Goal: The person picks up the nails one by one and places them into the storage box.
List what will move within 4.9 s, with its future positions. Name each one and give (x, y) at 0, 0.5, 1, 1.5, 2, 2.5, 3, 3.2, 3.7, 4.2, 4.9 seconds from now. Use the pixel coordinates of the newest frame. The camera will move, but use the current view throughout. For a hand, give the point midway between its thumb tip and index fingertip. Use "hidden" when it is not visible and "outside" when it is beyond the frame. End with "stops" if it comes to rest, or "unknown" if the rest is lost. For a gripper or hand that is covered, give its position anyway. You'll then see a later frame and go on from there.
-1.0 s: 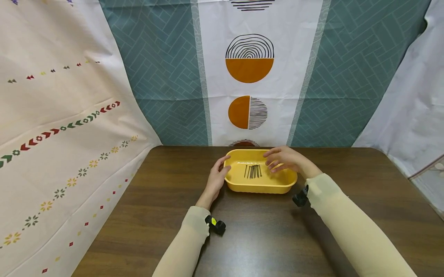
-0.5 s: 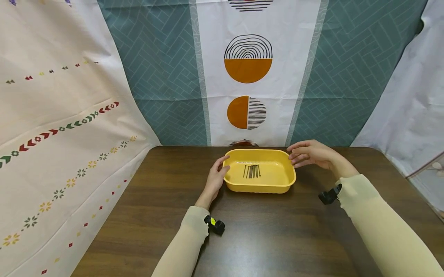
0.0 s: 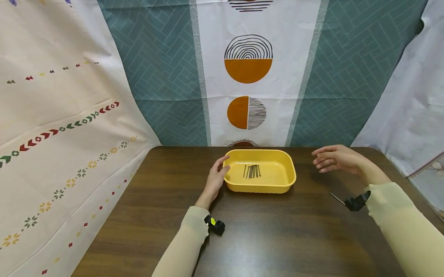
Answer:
thin metal nail: (338, 199) (338, 199) (338, 199) (338, 199) (338, 199) (338, 199) (335, 198) (335, 197) (338, 198) (327, 177) (309, 165)
right hand: (313, 156) (329, 165) (338, 172) (335, 182) (334, 187) (332, 191) (330, 194) (331, 195) (329, 190) (320, 170) (303, 157)

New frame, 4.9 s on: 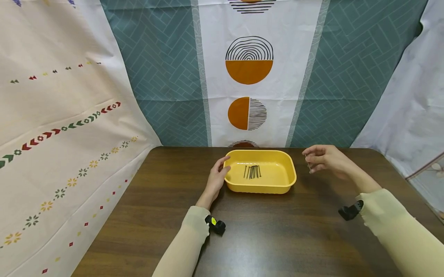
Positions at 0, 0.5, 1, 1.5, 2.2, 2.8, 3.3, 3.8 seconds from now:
thin metal nail: (309, 165) (298, 162) (281, 162) (273, 164) (265, 171) (263, 172) stops
right hand: (304, 157) (293, 155) (276, 155) (268, 156) (261, 162) stops

